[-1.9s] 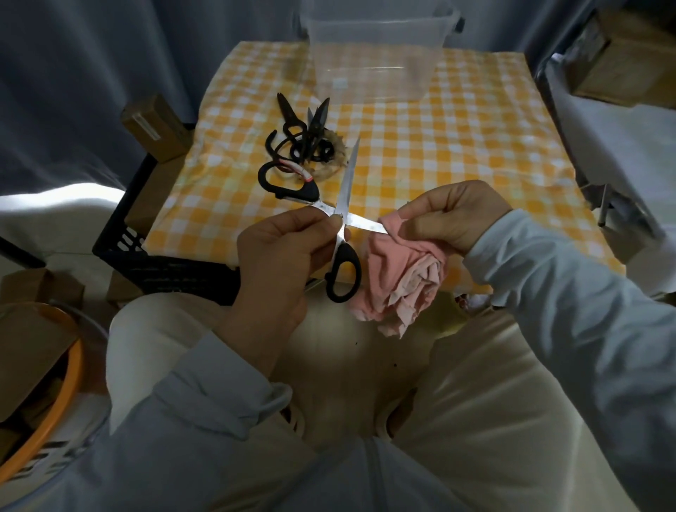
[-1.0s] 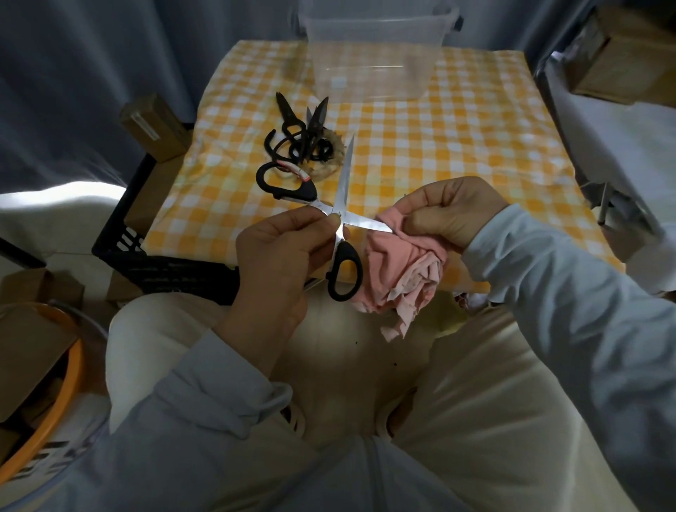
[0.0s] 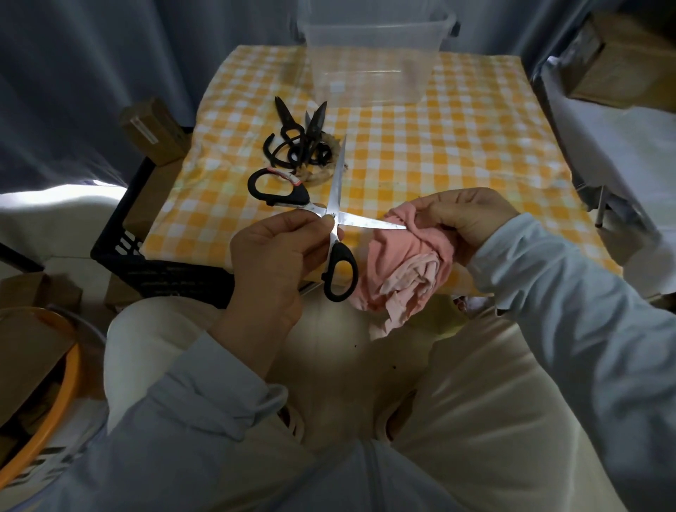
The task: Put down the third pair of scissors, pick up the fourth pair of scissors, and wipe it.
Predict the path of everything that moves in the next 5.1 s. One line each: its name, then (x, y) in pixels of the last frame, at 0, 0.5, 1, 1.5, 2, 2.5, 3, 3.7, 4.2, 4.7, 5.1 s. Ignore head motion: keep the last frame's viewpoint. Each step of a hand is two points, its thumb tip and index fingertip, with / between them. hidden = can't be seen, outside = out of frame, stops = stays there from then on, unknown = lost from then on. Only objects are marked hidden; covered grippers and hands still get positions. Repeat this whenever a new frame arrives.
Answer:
black-handled scissors with silver blades: (332, 215) (336, 218) (337, 219) (339, 218) (336, 219) (339, 226) (358, 241) (365, 254) (363, 261) stops
pink cloth: (408, 267) (403, 271) (402, 271) (403, 271) (404, 271) (425, 226) (392, 249) (393, 274) (386, 270) stops
left hand: (328, 222)/(326, 220) (334, 223)/(331, 225) (334, 225)/(332, 225) (335, 225)/(333, 226) (334, 225)/(332, 226) (337, 232)/(344, 234) (352, 247)/(351, 244) (362, 258)/(363, 259) (364, 262)/(368, 264) (364, 269)/(369, 272) (366, 267)/(368, 269)
right hand: (411, 228)/(398, 217) (391, 227)/(391, 215) (394, 229)/(388, 215) (395, 228)/(389, 214) (398, 229)/(392, 213) (437, 176)/(431, 163) (385, 236)/(364, 223) (379, 260)/(366, 247) (359, 239)/(374, 245) (358, 236)/(367, 245) (356, 232)/(363, 241)

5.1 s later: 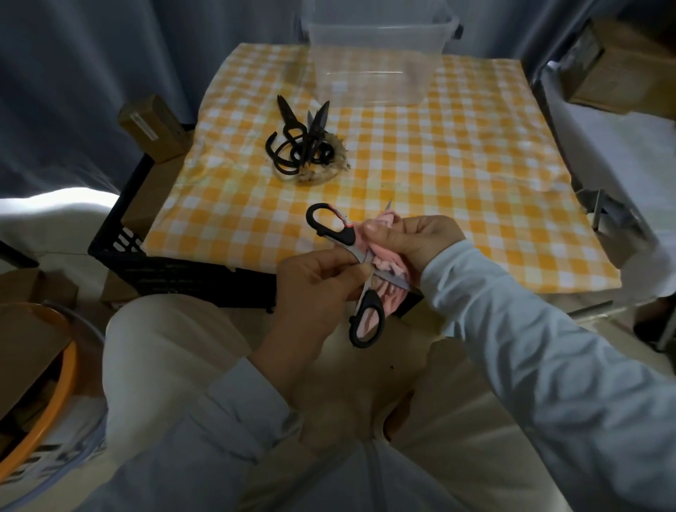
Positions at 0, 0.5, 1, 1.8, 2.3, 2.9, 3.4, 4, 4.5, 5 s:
pink cloth: (388, 266) (383, 275) (385, 276) (385, 271) (389, 269) (388, 244) (408, 267) (407, 284) (402, 269) (400, 281)
left hand: (369, 267)/(372, 268) (366, 269)/(363, 271) (366, 269)/(363, 275) (369, 267)/(364, 276) (371, 266)/(368, 272) (366, 275)/(368, 275) (354, 266)/(356, 260) (363, 267)/(363, 261) (367, 274)/(367, 274) (364, 267)/(368, 270)
right hand: (360, 231)/(367, 241) (355, 251)/(360, 245) (355, 252)/(360, 246) (356, 243)/(364, 254) (364, 243)/(366, 248) (380, 199)/(388, 213) (387, 242)/(383, 223) (378, 261)/(371, 249) (378, 219)/(379, 225) (367, 243)/(370, 243)

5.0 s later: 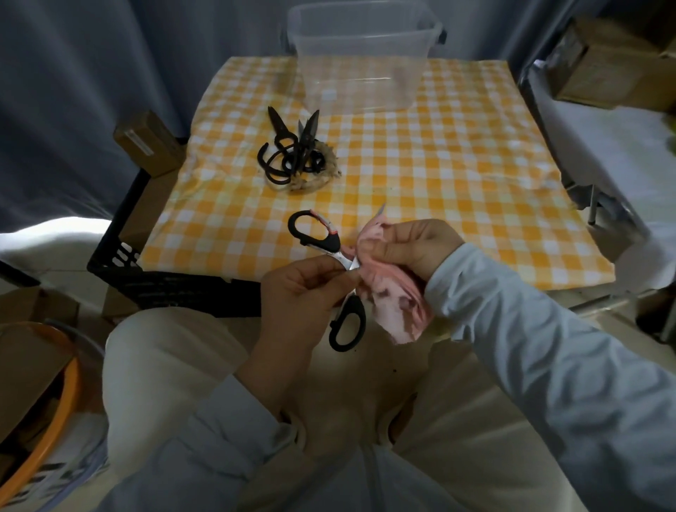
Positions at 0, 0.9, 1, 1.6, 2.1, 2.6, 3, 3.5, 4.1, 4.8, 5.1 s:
black-handled scissors with silver blades: (352, 265) (357, 267) (354, 263) (352, 261) (337, 260) (343, 257) (346, 254) (345, 256) (354, 211) (348, 221) (319, 226)
pink cloth: (393, 285) (396, 257) (394, 253) (381, 265) (400, 247) (397, 285) (390, 286) (387, 278) (388, 283) (400, 285) (433, 266)
left hand: (356, 273)/(360, 276) (358, 268)/(358, 271) (358, 265)/(356, 264) (355, 266)/(351, 264) (336, 269)/(339, 267) (345, 266)/(345, 265) (349, 263)/(344, 261) (346, 263)/(343, 264) (341, 211)/(344, 209) (307, 213)/(320, 219) (294, 217)/(304, 216)
right hand: (358, 249)/(361, 249) (408, 200)/(408, 222) (399, 212)/(396, 227) (353, 231)/(349, 240) (393, 184)/(392, 207) (372, 263)/(361, 248) (349, 255)/(351, 250) (349, 249)/(355, 249) (353, 205)/(355, 235) (366, 261)/(364, 249) (399, 225)/(413, 235)

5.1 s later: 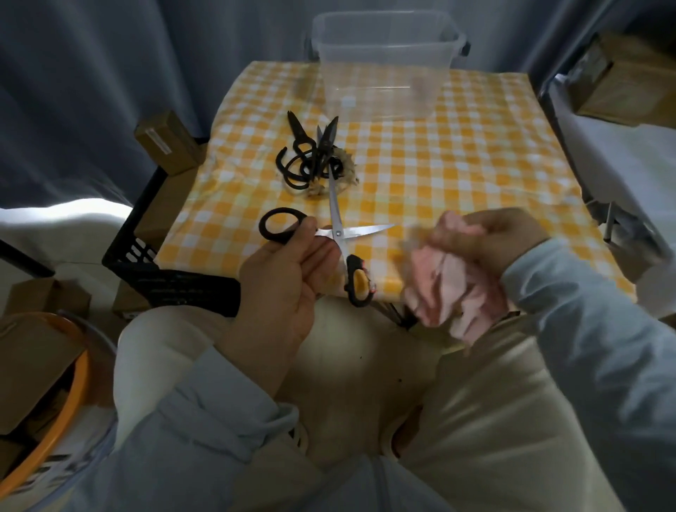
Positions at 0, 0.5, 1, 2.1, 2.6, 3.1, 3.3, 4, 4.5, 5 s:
black-handled scissors with silver blades: (338, 233) (358, 237) (375, 245) (376, 247) (371, 246) (365, 241) (370, 246) (357, 247) (357, 252) (366, 257)
pink cloth: (451, 279) (388, 230) (382, 218) (375, 235) (375, 228) (377, 235) (384, 222) (404, 220) (388, 248) (420, 303)
left hand: (313, 223)/(323, 223) (333, 223)/(342, 223) (350, 232)/(362, 232) (350, 234)/(364, 239) (350, 234)/(361, 238) (347, 234)/(358, 238) (342, 233)/(355, 238) (330, 233)/(340, 235) (341, 238)/(353, 239) (345, 240)/(355, 246)
right hand: (418, 236)/(431, 246) (359, 235)/(376, 217) (381, 202)/(398, 229) (369, 199)/(386, 215) (366, 205)/(388, 220) (359, 218)/(395, 241) (366, 209)/(392, 235) (418, 216)/(401, 213) (368, 258)/(362, 227) (372, 258)/(372, 257)

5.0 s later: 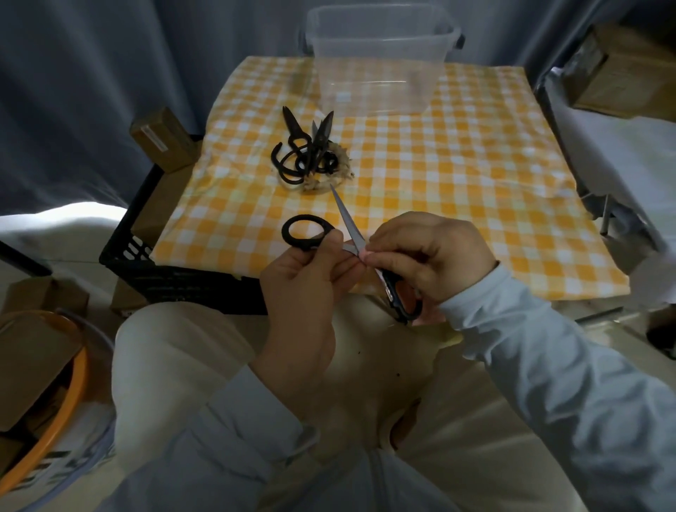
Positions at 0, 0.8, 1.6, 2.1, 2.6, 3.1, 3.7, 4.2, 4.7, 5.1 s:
black-handled scissors with silver blades: (360, 250) (357, 247) (368, 254) (377, 261) (375, 267) (386, 277) (378, 269) (356, 263) (349, 265) (346, 266)
pink cloth: (414, 296) (411, 290) (410, 283) (419, 281) (415, 281) (421, 284) (410, 278) (415, 262) (384, 304) (409, 268)
left hand: (339, 234)/(349, 239) (335, 230)/(345, 235) (350, 238)/(361, 233) (350, 238)/(362, 235) (349, 243)/(361, 237) (365, 252)/(373, 250) (379, 277)/(366, 245) (357, 263)/(353, 251) (360, 267)/(357, 258) (340, 264)/(337, 258)
right hand: (366, 250)/(367, 251) (367, 252)/(366, 250) (367, 250)/(371, 240) (364, 233)/(367, 223) (365, 248)/(368, 237) (366, 213)/(375, 209) (376, 213)/(394, 207) (397, 222)/(391, 181) (360, 246)/(358, 249) (417, 206)/(412, 205)

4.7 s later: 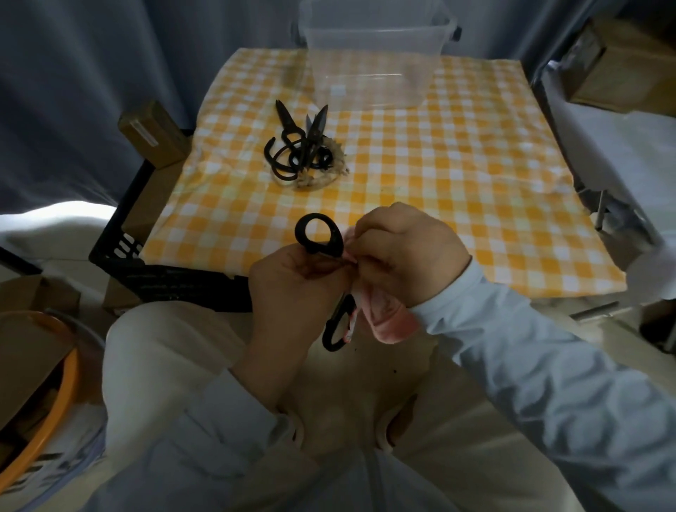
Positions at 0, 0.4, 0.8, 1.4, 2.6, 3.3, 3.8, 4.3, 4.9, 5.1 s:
pink cloth: (380, 304) (405, 266) (380, 286) (375, 292) (399, 256) (390, 294) (383, 296) (377, 295) (375, 288) (369, 279)
left hand: (355, 266)/(352, 257) (335, 263)/(332, 257) (340, 251)/(335, 240) (337, 256)/(336, 239) (336, 262)/(331, 251) (342, 259)/(340, 243) (348, 260)/(345, 245) (341, 255)/(337, 242) (345, 264)/(345, 252) (342, 266)/(342, 260)
right hand: (355, 244)/(353, 248) (413, 203)/(408, 202) (355, 248)/(348, 236) (341, 242)/(342, 242) (386, 191)/(394, 188) (352, 264)/(354, 247) (350, 223)/(361, 249) (340, 229)/(350, 256) (338, 246)/(348, 237) (342, 231)/(350, 221)

